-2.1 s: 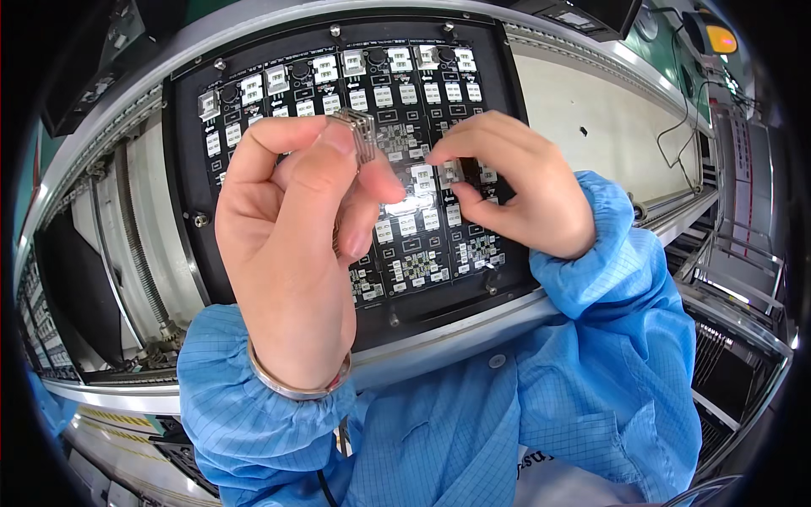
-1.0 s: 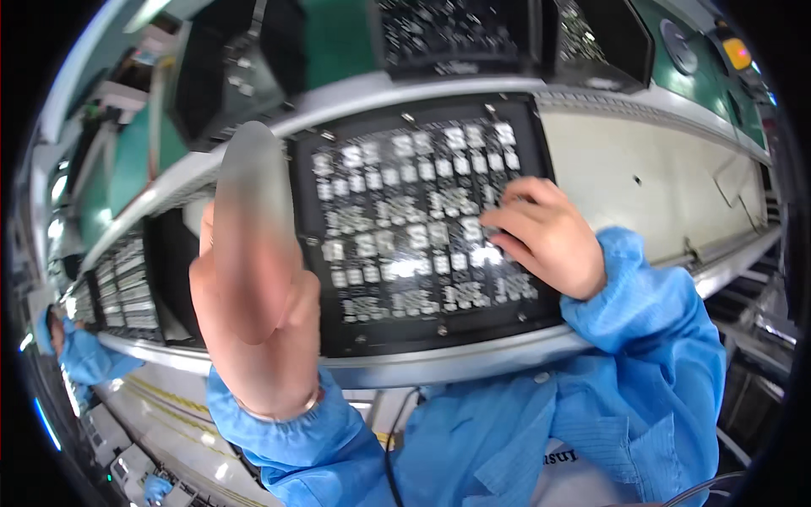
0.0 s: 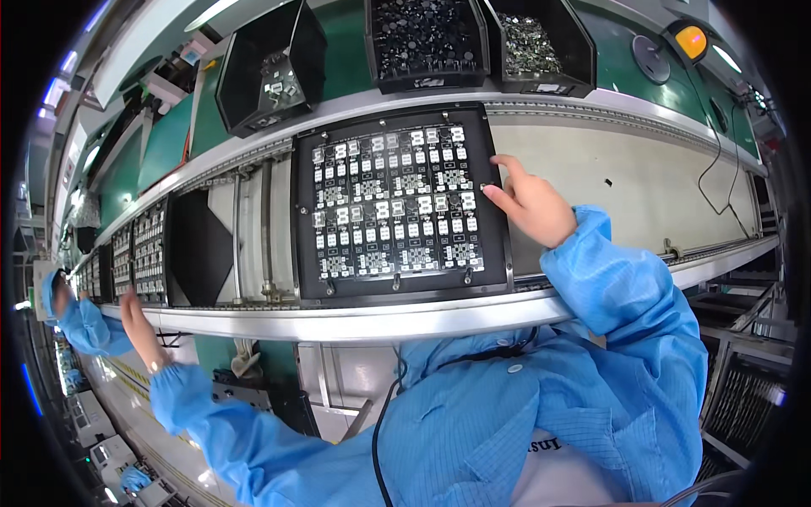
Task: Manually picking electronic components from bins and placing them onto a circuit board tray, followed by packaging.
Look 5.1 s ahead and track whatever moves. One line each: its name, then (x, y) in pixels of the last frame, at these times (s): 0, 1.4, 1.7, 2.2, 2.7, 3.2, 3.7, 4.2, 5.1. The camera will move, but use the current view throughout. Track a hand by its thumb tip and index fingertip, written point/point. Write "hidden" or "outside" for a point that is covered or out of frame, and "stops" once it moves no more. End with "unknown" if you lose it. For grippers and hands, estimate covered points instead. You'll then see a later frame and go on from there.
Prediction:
black carrier tray with populated circuit board: (399, 203) (476, 189) stops
black slotted carrier tray: (247, 408) (392, 470) (589, 389) (639, 211) (616, 185) (616, 186) (610, 173) (607, 165) (649, 189)
left hand: (137, 299)/(135, 288) outside (576, 418)/(558, 453) (664, 147)/(647, 92) (569, 152)/(564, 134) (555, 160)/(548, 144) (587, 149)/(574, 139) (579, 142)/(576, 142) (599, 179)/(598, 168)
right hand: (493, 185)/(499, 163) (592, 209)/(570, 154) (683, 308)/(672, 229) (706, 197)/(691, 194) (669, 162)/(654, 163) (664, 158)/(648, 162) (772, 240)/(769, 237) unknown

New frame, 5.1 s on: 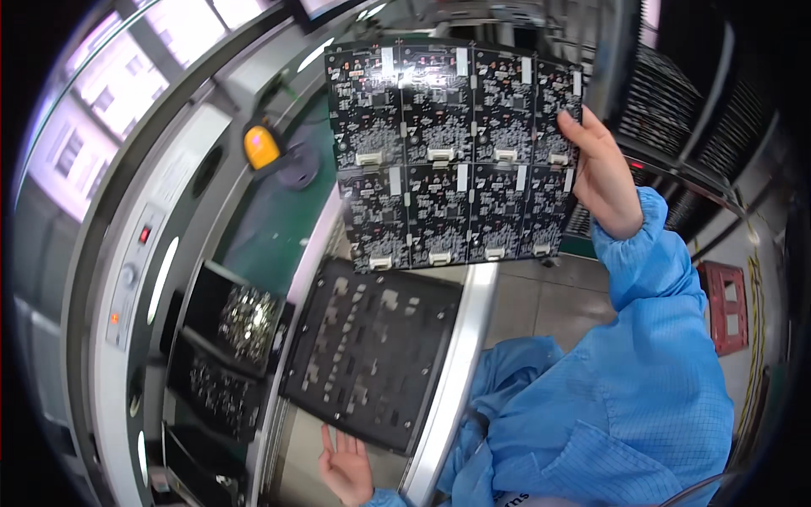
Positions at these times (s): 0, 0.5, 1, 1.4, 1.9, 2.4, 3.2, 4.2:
black slotted carrier tray: (371, 352) (397, 353) (396, 359) (397, 347) (388, 347) (377, 346) stops
black circuit board panel: (454, 155) (403, 172) (333, 238) (326, 233) (347, 335) (414, 357) (390, 335) (391, 339)
left hand: (325, 451)/(327, 423) (383, 459)/(363, 427) (385, 458)/(360, 426) (384, 449)/(364, 416) (424, 399)/(345, 368) (343, 424)/(347, 380) (439, 401)/(412, 377) (411, 409)/(393, 392)
right hand: (566, 112)/(546, 100) (490, 155)/(474, 142) (388, 253)/(382, 252) (388, 246)/(373, 243) (437, 359)/(416, 364) (421, 276)/(408, 272) (420, 257)/(408, 239) (471, 297)/(437, 289)

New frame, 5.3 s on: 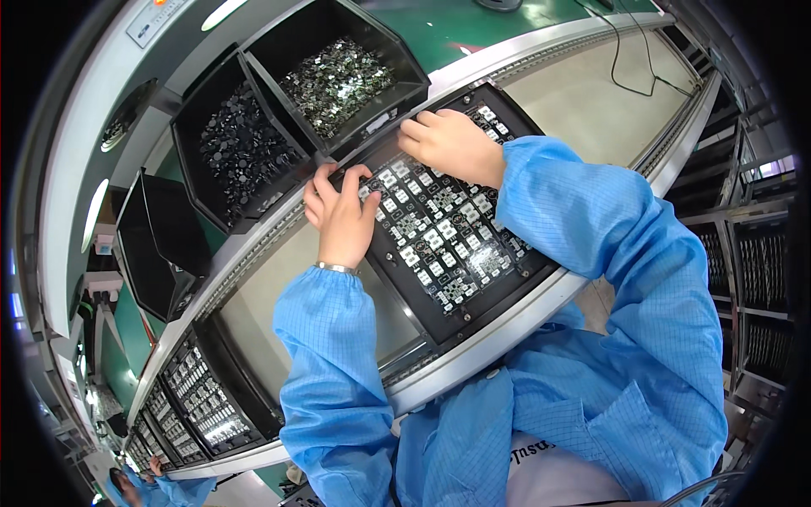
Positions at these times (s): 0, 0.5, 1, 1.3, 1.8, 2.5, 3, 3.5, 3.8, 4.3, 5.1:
black slotted carrier tray: (454, 212) (453, 208) (443, 211) (452, 209) (441, 198) stops
black circuit board panel: (456, 209) (456, 205) (448, 208) (454, 209) (443, 197) stops
small black round component: hidden hidden hidden hidden hidden (327, 190) (355, 196) (351, 195) (370, 178) hidden hidden
left hand: (373, 197)/(366, 176) (404, 268)/(367, 200) (435, 327)/(355, 247) (458, 287)/(393, 216) (252, 187)/(251, 179) (327, 201)/(316, 189) (350, 203)/(350, 187) (346, 198)/(348, 185) (364, 189)/(366, 169) (370, 179)/(376, 167) (357, 189)/(366, 177)
right hand: (425, 150)/(406, 139) (472, 98)/(471, 89) (446, 99)/(448, 91) (340, 126)/(337, 110) (341, 105)/(338, 102) (399, 162)/(394, 159) (401, 170)/(398, 164) (398, 175)/(395, 167) (376, 143)/(364, 122) (348, 106)/(336, 103) (352, 111)/(338, 115)

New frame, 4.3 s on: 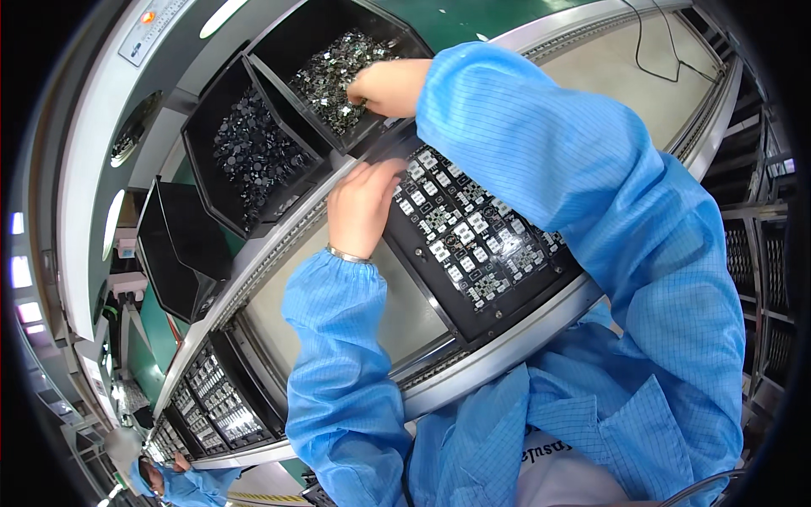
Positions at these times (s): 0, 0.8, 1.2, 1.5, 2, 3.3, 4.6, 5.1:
left hand: (394, 180)/(400, 168) (381, 192)/(390, 179) (380, 191)/(387, 182) (377, 196)/(387, 183) (279, 171)/(279, 153) (385, 251)/(386, 230) (424, 261)/(447, 222) (295, 154)/(298, 128)
right hand: (366, 103)/(353, 101) (371, 108)/(357, 112) (371, 106)/(360, 111) (362, 105)/(358, 110) (355, 97)/(347, 94) (388, 51)/(384, 48) (374, 55)/(370, 54) (414, 149)/(410, 154)

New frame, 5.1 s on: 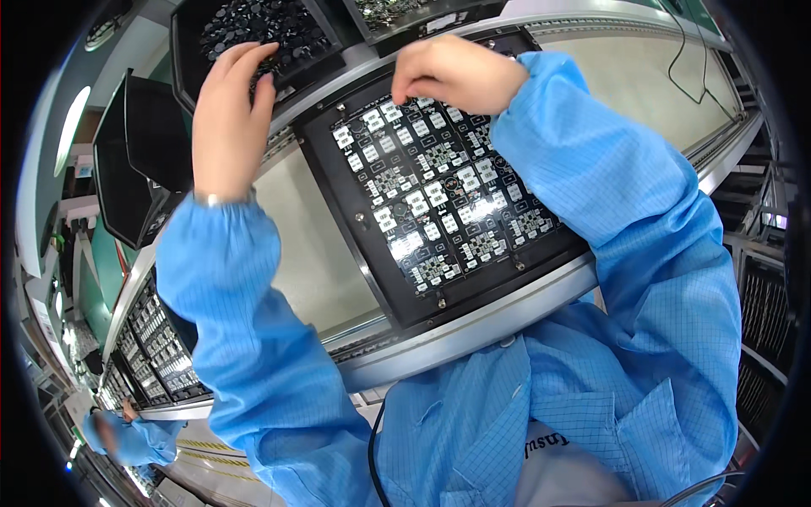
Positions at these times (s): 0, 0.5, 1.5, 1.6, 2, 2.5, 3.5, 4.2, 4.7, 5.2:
small black round component: hidden hidden hidden hidden hidden hidden hidden (359, 5) (425, 159) (442, 179)
left hand: (269, 74)/(280, 44) (286, 60)/(292, 52) (380, 104)/(394, 86) (383, 104)/(395, 89) (385, 106)/(402, 86) (387, 109)/(410, 91) (320, 37)/(321, 26) (333, 20)/(340, 14) (416, 169)/(424, 147) (429, 191)/(439, 171)
right hand: (407, 92)/(401, 96) (414, 101)/(399, 99) (424, 4)/(415, 7) outside outside outside (455, 178)/(436, 166) outside outside outside

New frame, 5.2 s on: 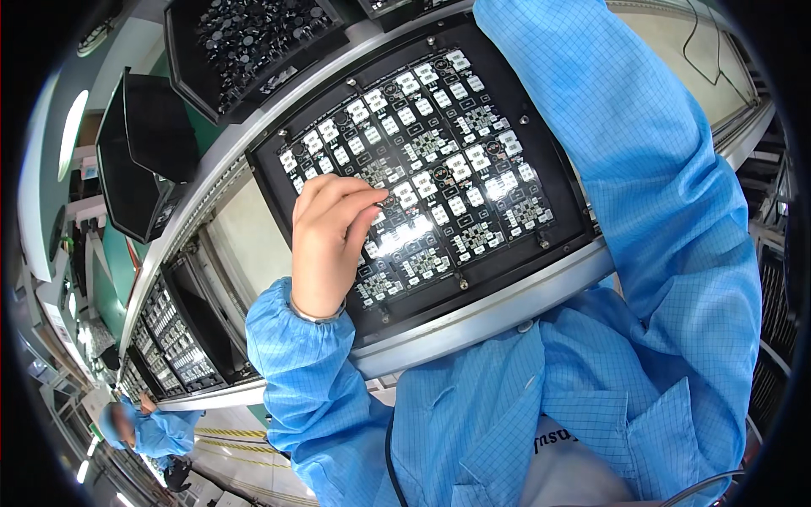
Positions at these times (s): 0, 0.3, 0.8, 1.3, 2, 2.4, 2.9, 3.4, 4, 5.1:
left hand: (372, 214)/(378, 196) (374, 213)/(379, 196) (368, 225)/(386, 195) (369, 227)/(382, 194) (372, 217)/(376, 193) (371, 220)/(376, 197) (282, 226)/(227, 207) (274, 179)/(258, 137) (266, 75)/(264, 69) (261, 101)/(268, 81)
right hand: outside outside outside (393, 50)/(376, 46) (390, 84)/(379, 75) (389, 84)/(377, 74) (402, 71)/(384, 57) (425, 98)/(409, 84) (421, 106)/(402, 91) (362, 15)/(355, 9)

